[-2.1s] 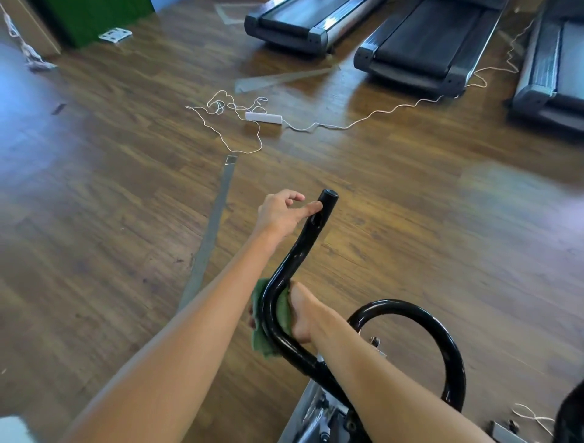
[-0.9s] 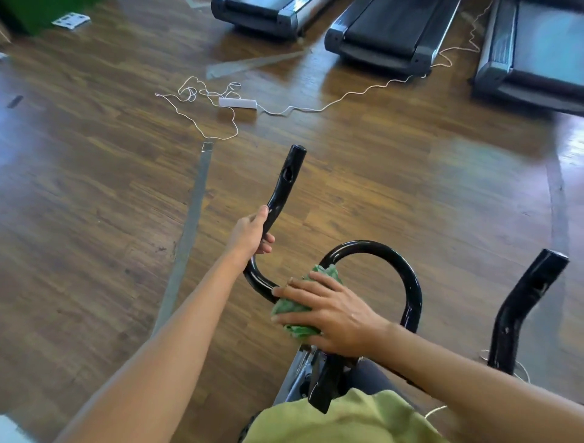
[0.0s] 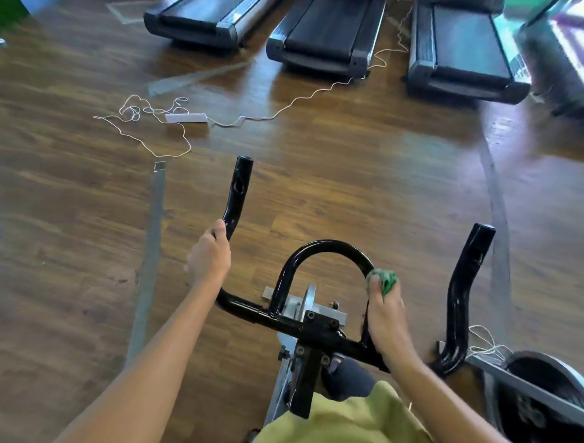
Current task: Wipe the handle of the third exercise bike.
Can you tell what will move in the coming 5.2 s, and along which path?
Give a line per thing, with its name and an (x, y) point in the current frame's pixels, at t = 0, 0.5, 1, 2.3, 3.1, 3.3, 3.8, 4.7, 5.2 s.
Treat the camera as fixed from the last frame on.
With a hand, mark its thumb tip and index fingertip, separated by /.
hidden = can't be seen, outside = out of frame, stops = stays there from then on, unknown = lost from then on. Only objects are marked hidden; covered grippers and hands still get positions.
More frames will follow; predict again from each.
green rag: (383, 281) (326, 244) (297, 258) (376, 354) (470, 331) (483, 257) (469, 281) (434, 325) (335, 241)
left hand: (215, 217)/(220, 231) (217, 217)/(221, 230) (218, 216)/(223, 232) (216, 218)/(215, 237) (395, 293)/(371, 300) (397, 293)/(373, 298) (390, 293)/(372, 298) (319, 267)/(305, 250) (209, 261)/(206, 257)
right hand: (376, 271)/(369, 276) (284, 234)/(299, 244) (283, 268)/(298, 276) (350, 370)/(345, 328) (454, 323)/(494, 306) (467, 249)/(516, 241) (461, 281)/(492, 269) (424, 324)/(439, 296) (317, 232)/(322, 218)

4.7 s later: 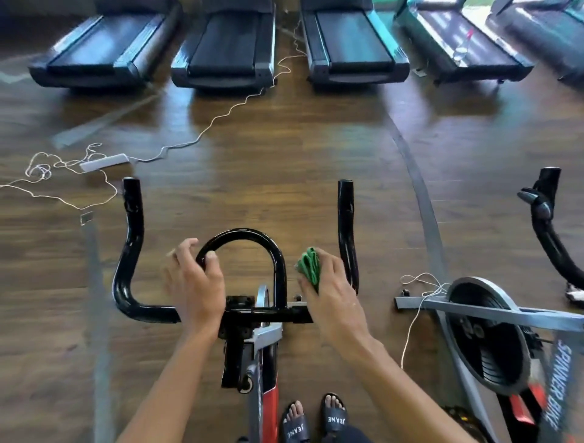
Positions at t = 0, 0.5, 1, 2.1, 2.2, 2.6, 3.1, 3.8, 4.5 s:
green rag: (310, 268) (233, 229) (207, 243) (108, 283) (122, 231) (102, 302) (165, 214) (138, 279) (161, 300)
left hand: (211, 252)/(197, 242) (115, 282)/(116, 281) (110, 283)/(115, 278) (70, 316)/(125, 288) (68, 317)/(129, 288) (71, 320)/(123, 290) (117, 272)/(119, 270) (118, 271)/(99, 274) (114, 271)/(105, 287)
right hand: (300, 269)/(311, 244) (212, 226)/(219, 213) (194, 251)/(201, 235) (113, 290)/(98, 278) (118, 240)/(114, 229) (107, 310)/(102, 302) (157, 191)/(150, 196) (133, 259)/(111, 276) (138, 298)/(139, 317)

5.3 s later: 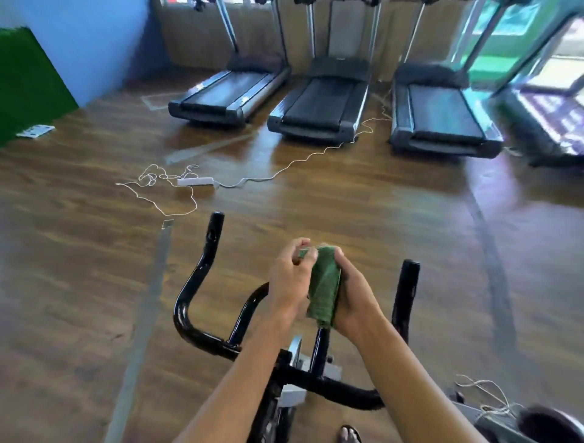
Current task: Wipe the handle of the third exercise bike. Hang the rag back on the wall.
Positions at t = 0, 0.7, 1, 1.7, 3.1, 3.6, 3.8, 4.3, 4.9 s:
green rag: (323, 284) (463, 264) (446, 231) (354, 149) (97, 153) outside outside outside hidden
left hand: (314, 250)/(313, 243) (549, 240)/(536, 243) (489, 183)/(491, 191) (404, 94)/(399, 95) (101, 108)/(97, 111) outside outside outside unknown
right hand: (334, 251)/(309, 256) (561, 224)/(508, 227) (517, 196)/(491, 201) (401, 92)/(383, 95) (106, 97)/(96, 99) outside outside outside unknown

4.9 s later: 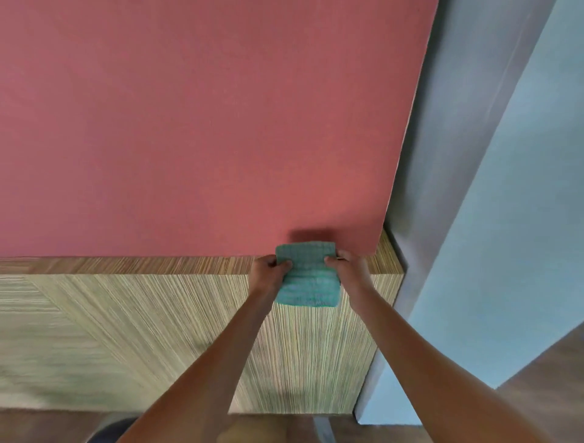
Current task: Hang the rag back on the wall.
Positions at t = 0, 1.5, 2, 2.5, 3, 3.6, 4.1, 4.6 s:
green rag: (308, 274) (309, 280) outside outside outside (299, 440) (299, 441) (304, 401)
left hand: (291, 267)/(290, 270) (287, 273)/(281, 263) (270, 347)/(271, 342) (287, 432)/(294, 440) outside outside outside/(297, 442) (296, 408)/(299, 408)
right hand: (321, 260)/(321, 262) (329, 265)/(326, 258) (345, 338)/(340, 330) (337, 435)/(333, 426) outside outside outside/(306, 440) (315, 408)/(313, 407)

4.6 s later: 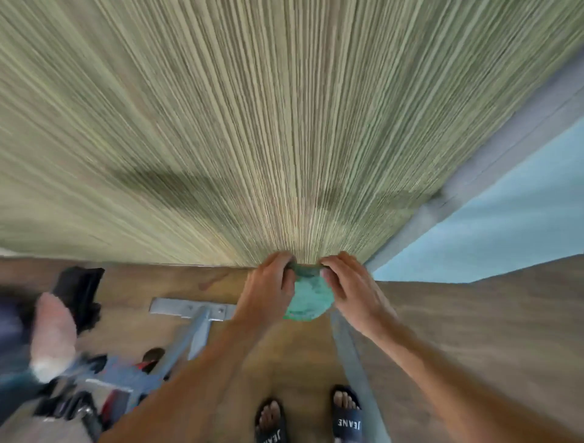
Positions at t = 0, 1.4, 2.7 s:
right hand: (323, 270)/(318, 268) outside outside

